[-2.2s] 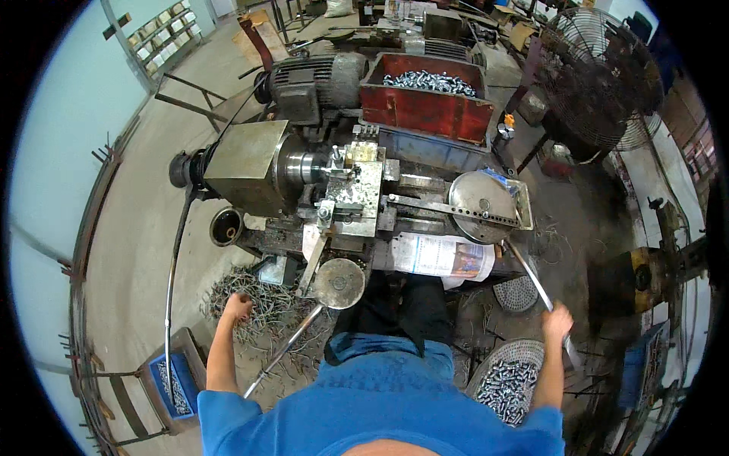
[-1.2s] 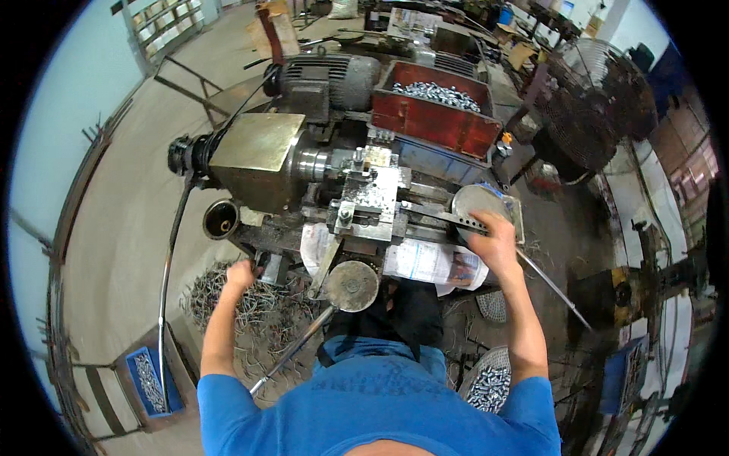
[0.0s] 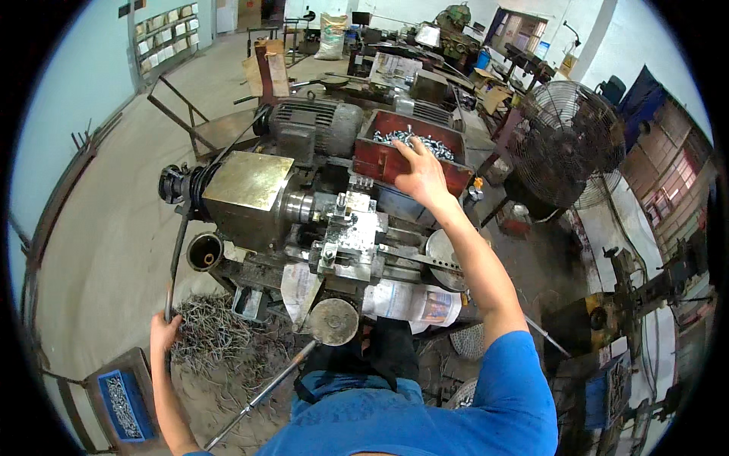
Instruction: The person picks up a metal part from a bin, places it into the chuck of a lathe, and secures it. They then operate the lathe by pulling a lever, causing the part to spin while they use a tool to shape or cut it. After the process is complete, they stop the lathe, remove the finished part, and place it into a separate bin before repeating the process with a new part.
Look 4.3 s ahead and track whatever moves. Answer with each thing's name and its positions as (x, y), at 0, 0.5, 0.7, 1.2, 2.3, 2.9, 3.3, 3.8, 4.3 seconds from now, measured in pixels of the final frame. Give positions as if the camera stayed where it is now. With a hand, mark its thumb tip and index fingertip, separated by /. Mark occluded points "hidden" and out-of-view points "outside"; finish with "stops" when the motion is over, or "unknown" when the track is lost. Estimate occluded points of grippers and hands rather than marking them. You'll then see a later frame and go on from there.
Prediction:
long bent chuck clamping lever: (173, 277) (152, 270) (157, 269) (157, 258) hidden hidden hidden hidden hidden
small shiny metal elbow part: hidden hidden hidden (480, 402) (369, 295) (363, 295) (372, 288) (381, 289) (379, 288)
left hand: (179, 317)/(175, 320) (160, 305)/(158, 300) (165, 308)/(165, 297) (167, 299)/(169, 296) (352, 283)/(369, 286) (359, 288)/(351, 306) (369, 288)/(366, 292) (379, 287)/(370, 297) (381, 288)/(371, 296)
right hand: (403, 177)/(397, 142) (512, 355)/(516, 344) (490, 407)/(493, 404) (474, 410)/(476, 407) (379, 344)/(380, 329) (358, 324)/(367, 322) (364, 325)/(367, 320) (370, 323)/(377, 321) (368, 321)/(374, 322)

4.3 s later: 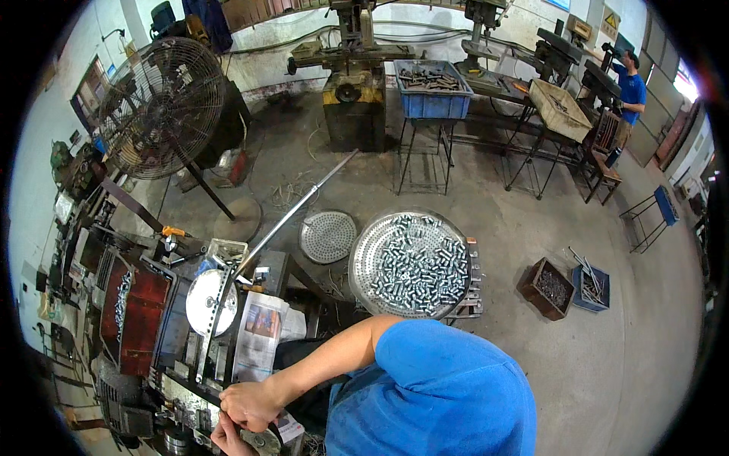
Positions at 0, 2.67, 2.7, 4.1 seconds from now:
small shiny metal elbow part: (221, 412) (199, 419) (193, 420) (185, 407)
left hand: (220, 412)/(233, 413) outside outside outside
right hand: (252, 425)/(254, 417) (212, 431)/(201, 436) (203, 429)/(193, 436) (192, 422)/(190, 420)

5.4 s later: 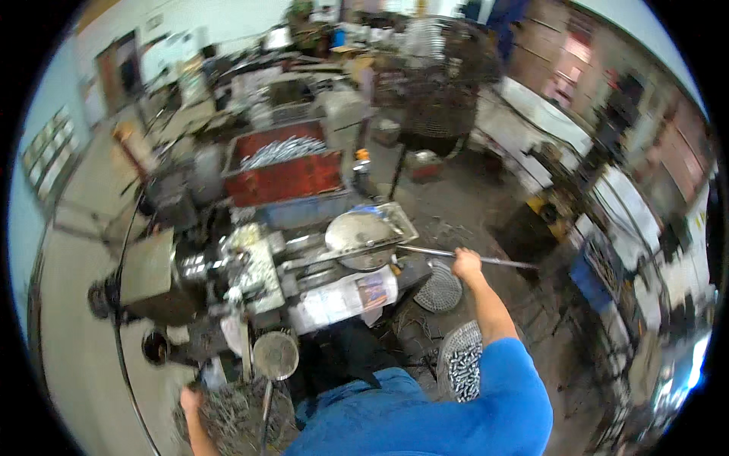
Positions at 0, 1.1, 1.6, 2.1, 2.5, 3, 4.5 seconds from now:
chrome carriage feed lever: (469, 256) (437, 291) (467, 261) stops
long bent chuck clamping lever: (126, 390) (126, 390) (126, 390) (126, 390) (126, 390) (142, 382) (135, 375)
left hand: (199, 389)/(194, 385) (204, 411)/(204, 412) (212, 375)/(202, 378) (216, 377)/(206, 377) (123, 396)/(120, 398) (168, 407)/(166, 415) (142, 388)/(143, 396)
right hand: (454, 264)/(457, 257) (450, 308)/(453, 292) (429, 308)/(429, 290) (375, 279)/(369, 259) (225, 273)/(219, 267) (223, 276)/(223, 269) (478, 350)/(481, 344)

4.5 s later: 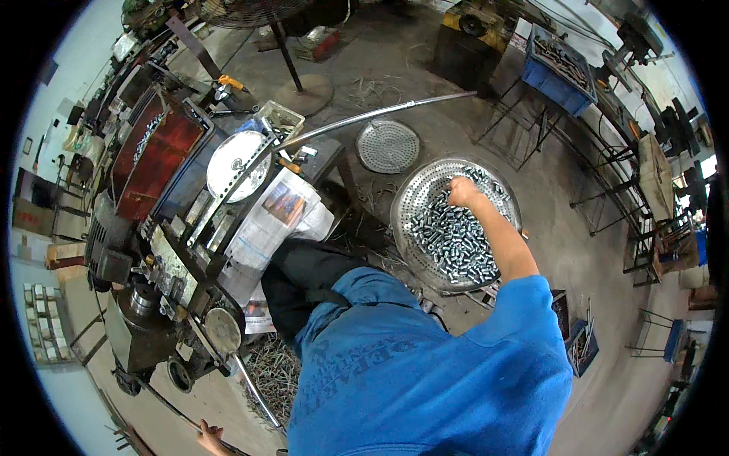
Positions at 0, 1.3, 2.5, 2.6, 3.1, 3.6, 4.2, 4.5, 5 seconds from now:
chrome carriage feed lever: (378, 112) (378, 112) (378, 112) (378, 112) (378, 112) (384, 111) (385, 167) (361, 197) (379, 116)
long bent chuck clamping lever: (180, 415) (176, 431) (206, 424) (208, 423) (203, 441) (202, 434) stops
small shiny metal elbow part: (452, 189) (232, 329) (158, 271) (155, 271) (151, 280) stops
left hand: (197, 418)/(204, 423) (225, 332)/(234, 337) (235, 430)/(230, 435) (238, 433)/(233, 436) (216, 455)/(214, 455) (240, 369)/(233, 371) (276, 413)/(277, 413) (265, 404)/(267, 402) (227, 375)/(223, 376)
right hand: (451, 202)/(453, 192) (258, 340)/(243, 339) (167, 281)/(162, 277) (166, 282)/(163, 276) (163, 290)/(155, 288) (298, 157)/(286, 148) (414, 200)/(414, 184) (386, 240)/(388, 226) (390, 117)/(383, 91)

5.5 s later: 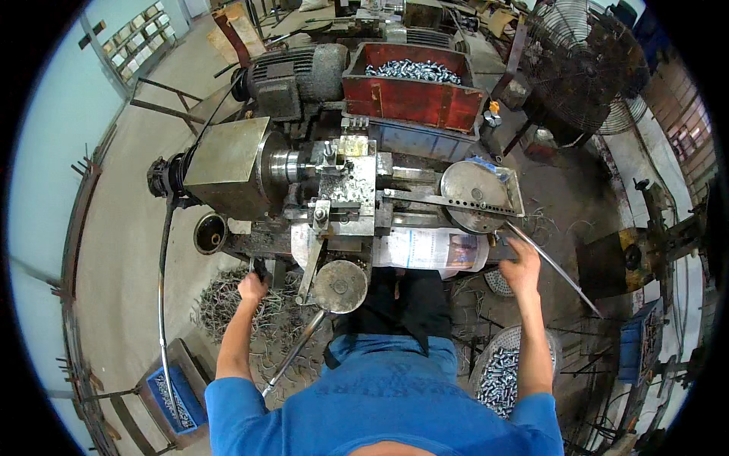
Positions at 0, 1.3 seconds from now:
long bent chuck clamping lever: (162, 282) (185, 283)
left hand: (267, 278)/(255, 281) (197, 308)/(190, 310)
right hand: (507, 261)/(512, 239) (312, 182)/(313, 173)

